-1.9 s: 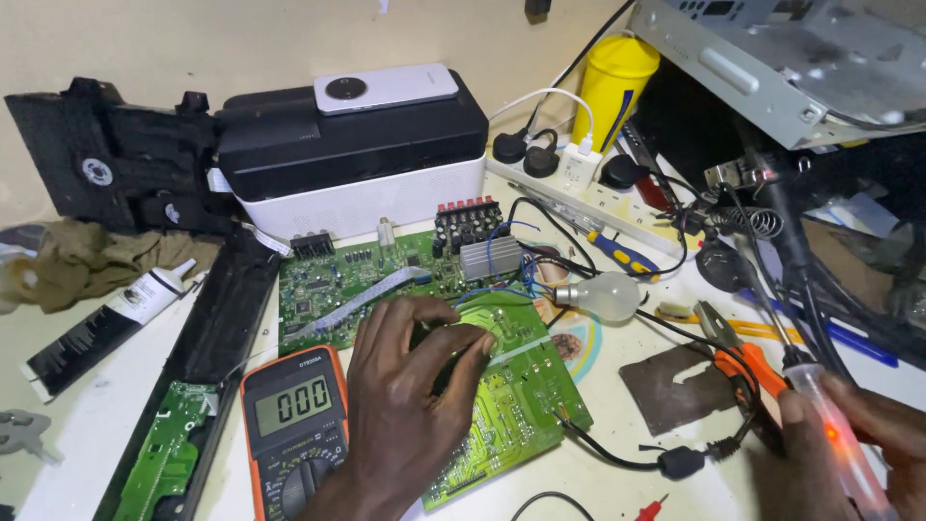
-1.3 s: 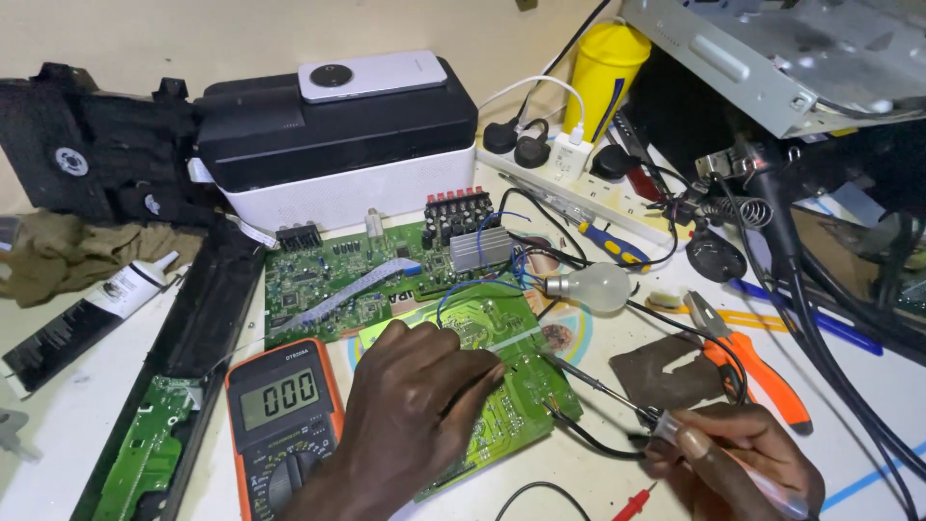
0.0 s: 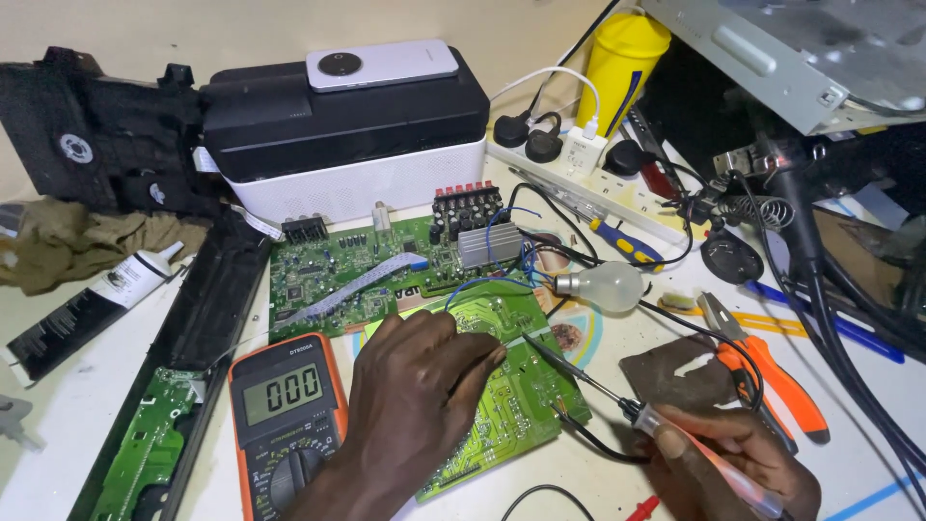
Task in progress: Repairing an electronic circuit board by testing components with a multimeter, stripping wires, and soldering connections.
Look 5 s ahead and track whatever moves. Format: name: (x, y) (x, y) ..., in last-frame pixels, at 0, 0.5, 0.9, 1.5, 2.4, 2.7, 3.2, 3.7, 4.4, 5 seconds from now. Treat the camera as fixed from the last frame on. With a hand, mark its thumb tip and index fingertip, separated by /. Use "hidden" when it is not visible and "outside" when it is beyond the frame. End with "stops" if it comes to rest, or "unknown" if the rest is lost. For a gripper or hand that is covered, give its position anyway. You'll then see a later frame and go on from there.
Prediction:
soldering iron with clear glowing handle: (657, 426) (655, 422) (655, 422) (672, 418) (666, 419) (665, 420) (666, 420) (884, 440) (867, 292) (829, 301)
thin solder wire: (236, 349) (238, 343) (235, 346) hidden hidden hidden hidden hidden (216, 346) (212, 367)
left hand: (497, 352)/(495, 350) (494, 352)/(495, 349) (498, 354)/(495, 348) (507, 348)/(504, 345) (512, 348)/(511, 346) (510, 348)/(511, 348) (513, 349)/(513, 345) (493, 339)/(490, 336) (357, 291)/(365, 265) (352, 298)/(351, 248)
right hand: (653, 431)/(668, 417) (655, 426)/(671, 413) (654, 429)/(668, 416) (678, 422)/(677, 414) (670, 424)/(672, 414) (670, 423)/(672, 414) (668, 424)/(672, 410) (842, 440)/(805, 410) (867, 294)/(884, 283) (803, 333)/(820, 286)

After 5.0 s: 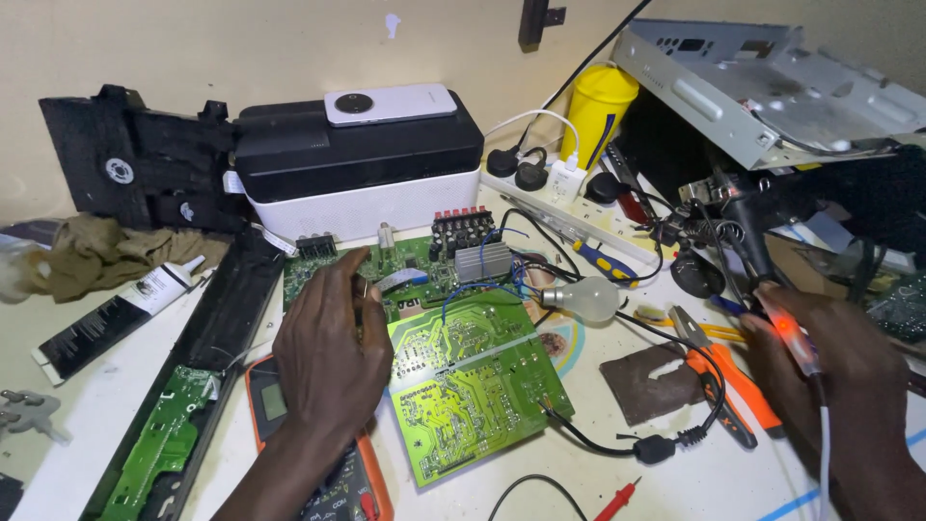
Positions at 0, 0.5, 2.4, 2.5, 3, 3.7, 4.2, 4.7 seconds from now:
red multimeter probe: (616, 502) (616, 502) hidden hidden (700, 435) (519, 264) (507, 261) (547, 235)
black multimeter probe: hidden hidden hidden hidden (390, 382) (378, 295) (375, 309) (433, 311)
left hand: (368, 296)/(368, 253) (369, 307)/(375, 261) (571, 520)/outside (574, 517)/outside (431, 362)/(454, 335) (417, 292)/(425, 283) (401, 294)/(424, 278) (465, 296)/(475, 286)
right hand: (754, 329)/(764, 289) (864, 346)/(883, 307) (649, 476)/(638, 486) (639, 477)/(628, 481) (653, 377)/(623, 385) (485, 248)/(482, 259) (480, 245)/(504, 276) (490, 256)/(501, 245)

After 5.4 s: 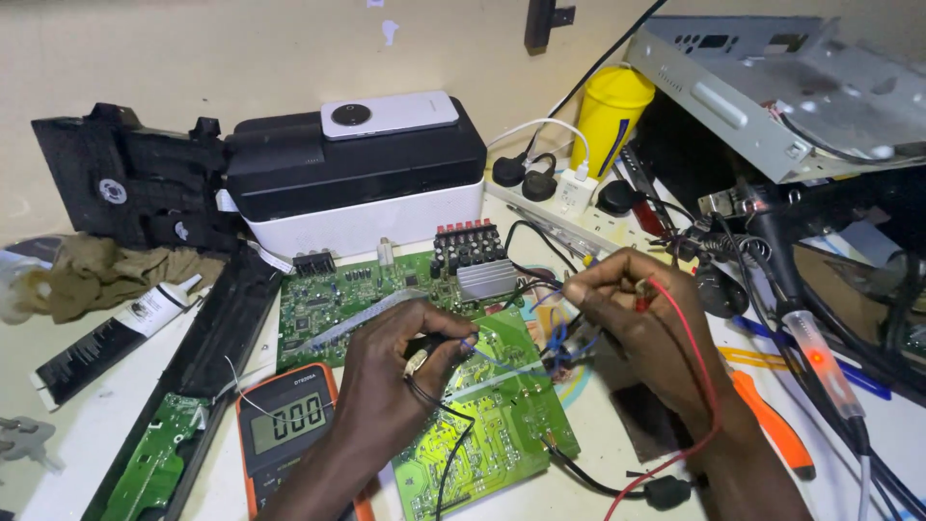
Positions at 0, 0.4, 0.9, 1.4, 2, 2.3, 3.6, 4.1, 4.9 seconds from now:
red multimeter probe: (641, 295) (640, 308) (603, 322) (569, 344) (562, 339) (560, 338) (555, 340) (556, 342) (550, 346)
black multimeter probe: (420, 352) (420, 353) (429, 358) (442, 364) (442, 363) (437, 359) (442, 365) stops
light bulb with blue wires: (582, 330) (574, 326) (556, 325) hidden hidden hidden hidden hidden hidden
left hand: (466, 339)/(465, 338) (472, 352)/(468, 351) (472, 351)/(473, 351) (465, 362)/(474, 350) stops
right hand: (571, 290)/(574, 293) (578, 304)/(557, 306) (553, 314)/(528, 302) (512, 335)/(511, 339) (512, 338)/(507, 339) (512, 337)/(509, 338) (517, 338)/(507, 335) (517, 338)/(506, 336) (516, 346)/(504, 338)

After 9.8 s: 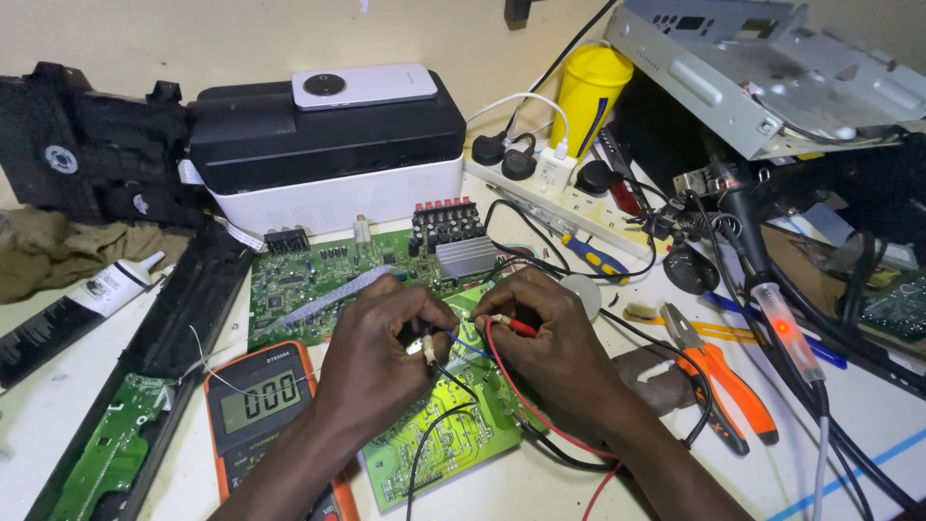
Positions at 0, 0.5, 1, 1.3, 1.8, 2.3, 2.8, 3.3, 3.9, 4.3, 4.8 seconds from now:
red multimeter probe: (517, 326) (514, 326) (517, 326) (518, 324) (540, 313) (546, 313) (579, 311) (558, 323) (551, 321) (561, 284) (559, 307)
black multimeter probe: (427, 344) (432, 343) (431, 344) (434, 340) (433, 353) (465, 359) (416, 339) (393, 332) (444, 358) (412, 343) (411, 337)
left hand: (432, 345)/(448, 337) (413, 350)/(450, 332) (433, 349)/(451, 336) (430, 346)/(452, 331) (475, 324)/(471, 310) (431, 331)/(461, 313) (477, 325)/(465, 314) (473, 317)/(458, 308) (465, 337)/(474, 338) (440, 315)/(450, 302) (443, 318)/(450, 306)
right hand: (488, 324)/(476, 320) (493, 326)/(475, 318) (491, 324)/(476, 319) (490, 324)/(474, 317) (488, 315)/(486, 311) (497, 307)/(499, 310) (496, 323)/(492, 301) (479, 326)/(478, 314) (481, 336)/(501, 340) (522, 300)/(519, 285) (502, 302)/(505, 305)

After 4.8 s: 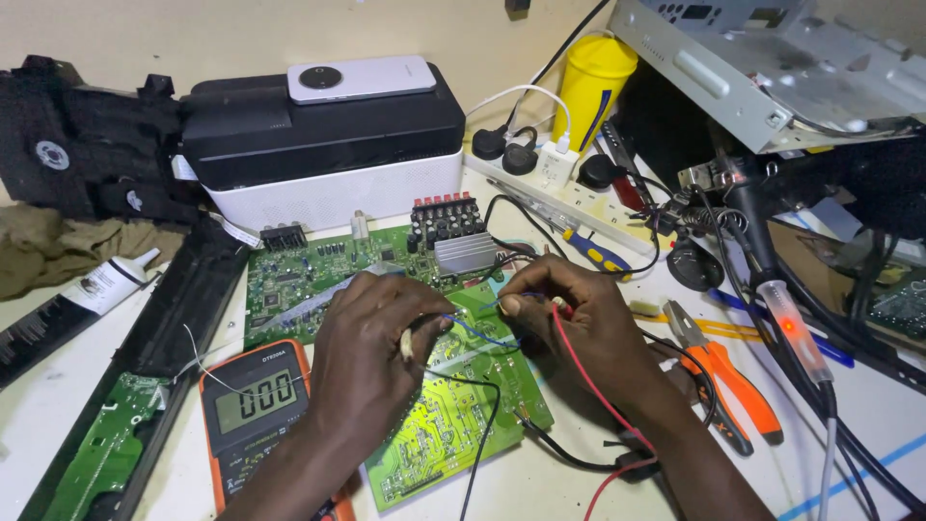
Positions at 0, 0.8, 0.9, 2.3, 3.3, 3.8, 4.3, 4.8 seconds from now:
red multimeter probe: (560, 308) (539, 311) (539, 311) (535, 315) (536, 315) (534, 317) stops
left hand: (441, 319)/(449, 306) (442, 323)/(445, 320) stops
right hand: (502, 303)/(505, 306) (492, 302)/(495, 304) (491, 303)/(494, 305) (488, 308)/(493, 311) (487, 307)/(493, 309) (483, 309)/(489, 312) stops

